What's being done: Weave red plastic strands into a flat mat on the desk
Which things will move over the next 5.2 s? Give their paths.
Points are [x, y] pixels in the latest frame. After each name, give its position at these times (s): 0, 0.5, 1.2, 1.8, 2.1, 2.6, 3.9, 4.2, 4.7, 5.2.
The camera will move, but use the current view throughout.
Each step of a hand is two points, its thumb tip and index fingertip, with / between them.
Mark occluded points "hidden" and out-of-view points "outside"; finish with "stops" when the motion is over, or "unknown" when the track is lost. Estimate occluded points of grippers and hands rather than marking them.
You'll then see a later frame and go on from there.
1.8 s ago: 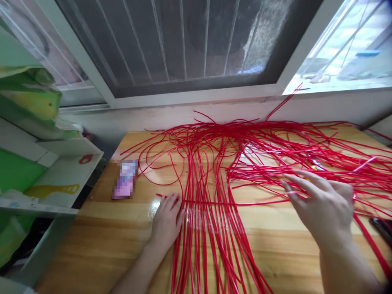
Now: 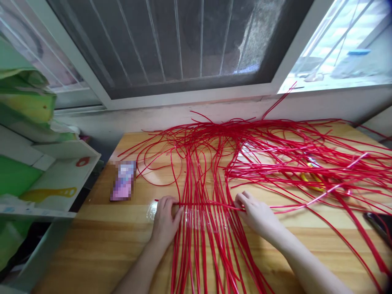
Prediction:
long red plastic strand: [294, 210] [282, 204] [283, 209] [285, 210] [287, 211] [285, 210] [287, 206] [293, 213] [305, 220] [321, 216]
left hand: [180, 207]/[178, 204] [205, 224]/[199, 203] [205, 223]/[198, 206] [197, 215]/[185, 202] [194, 213]/[185, 206] [194, 212]/[185, 206] [207, 229]/[198, 207] [197, 215]/[195, 204] [224, 230]/[219, 210] [223, 230]/[218, 210]
right hand: [240, 204]/[239, 207] [221, 214]/[212, 203] [220, 213]/[218, 211] [221, 213]/[221, 205] [221, 212]/[223, 211] [222, 211]/[223, 213] [228, 211]/[223, 212] [232, 199]/[230, 200] [236, 203]/[238, 208] [253, 195]/[256, 200]

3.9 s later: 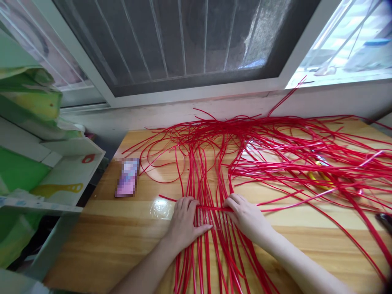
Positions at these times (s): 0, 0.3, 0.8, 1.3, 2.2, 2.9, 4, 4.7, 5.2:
long red plastic strand: [294, 205] [300, 212] [312, 219] [329, 216] [330, 223] [328, 230] [315, 222] [307, 215] [312, 208]
left hand: [211, 227]/[201, 204] [201, 212]/[198, 201] [228, 227]/[222, 207] [226, 227]/[222, 208] [226, 226]/[221, 202] unknown
right hand: [231, 209]/[227, 210] [236, 197]/[234, 198] [240, 201]/[242, 206] [258, 193]/[261, 198] [246, 203]/[252, 209] [248, 204]/[258, 209] [247, 204]/[248, 207] [244, 207]/[245, 208] [251, 187]/[254, 194]

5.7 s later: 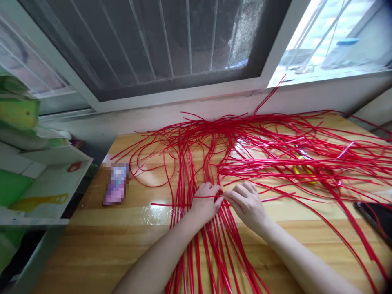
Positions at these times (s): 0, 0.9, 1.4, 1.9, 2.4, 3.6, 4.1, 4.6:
long red plastic strand: [294, 194] [293, 196] [295, 204] [306, 216] [305, 206] [291, 199] [292, 199] [290, 196]
left hand: [221, 198]/[222, 193] [223, 187]/[216, 186] [223, 194]/[222, 194] [214, 199]/[224, 189] [214, 197]/[223, 187] [214, 188]/[215, 180] [212, 187]/[213, 178] [216, 191]/[224, 189]
right hand: [226, 196]/[224, 197] [228, 188]/[226, 192] [230, 189]/[233, 195] [242, 187]/[248, 192] [240, 193]/[245, 199] [220, 190]/[216, 190] [221, 187]/[216, 189] [218, 190]/[216, 192]

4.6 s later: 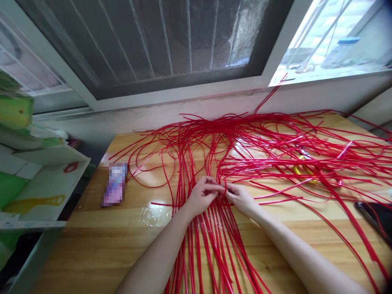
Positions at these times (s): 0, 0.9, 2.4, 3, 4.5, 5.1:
left hand: [217, 192]/[225, 190] [205, 184]/[203, 175] [210, 187]/[200, 169] [215, 203]/[223, 184] [211, 186]/[209, 187] [212, 194]/[213, 194]
right hand: [219, 191]/[217, 193] [218, 192]/[218, 196] [225, 197]/[216, 190] [221, 194]/[221, 193] [219, 198]/[216, 195] [221, 194]/[217, 192]

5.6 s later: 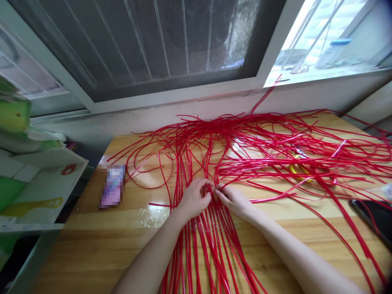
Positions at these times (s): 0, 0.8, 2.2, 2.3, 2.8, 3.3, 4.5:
left hand: [210, 194]/[215, 185] [211, 180]/[208, 178] [208, 194]/[209, 192] [207, 192]/[206, 191] [207, 194]/[204, 194] [208, 192]/[206, 195] [207, 190]/[205, 192]

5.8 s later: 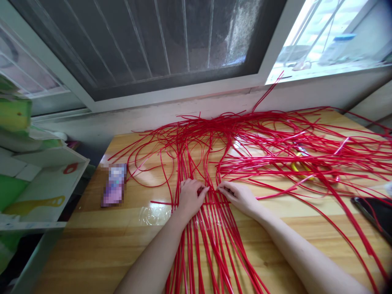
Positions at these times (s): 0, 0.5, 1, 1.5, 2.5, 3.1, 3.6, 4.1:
left hand: [208, 188]/[206, 190] [206, 187]/[205, 189] [188, 186]/[195, 184] [192, 182]/[196, 176] [205, 187]/[204, 186] [206, 194]/[205, 195] [209, 196]/[209, 193] [210, 191]/[211, 186]
right hand: [220, 190]/[218, 190] [229, 182]/[224, 179] [228, 189]/[224, 186] [229, 190]/[223, 186] [227, 190]/[221, 187] [228, 189]/[223, 187] [226, 191]/[224, 187] [219, 193]/[218, 192]

